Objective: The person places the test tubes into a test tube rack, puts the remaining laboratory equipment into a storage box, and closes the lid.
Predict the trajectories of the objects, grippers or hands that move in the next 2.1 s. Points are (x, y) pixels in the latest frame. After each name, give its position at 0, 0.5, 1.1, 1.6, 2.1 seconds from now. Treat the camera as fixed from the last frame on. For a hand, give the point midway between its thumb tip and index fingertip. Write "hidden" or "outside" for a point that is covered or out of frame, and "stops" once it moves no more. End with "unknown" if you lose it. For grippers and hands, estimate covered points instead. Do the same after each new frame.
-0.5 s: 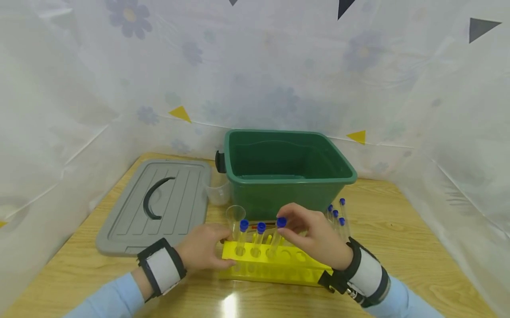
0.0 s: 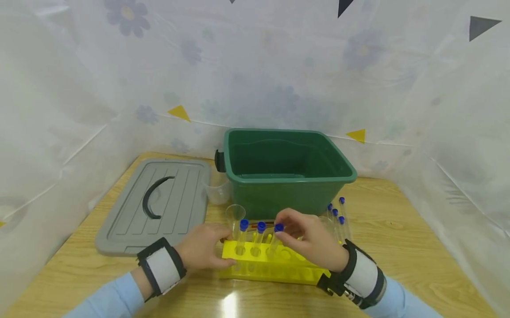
right hand: (277, 231) (275, 235) (276, 237) (365, 184) unknown

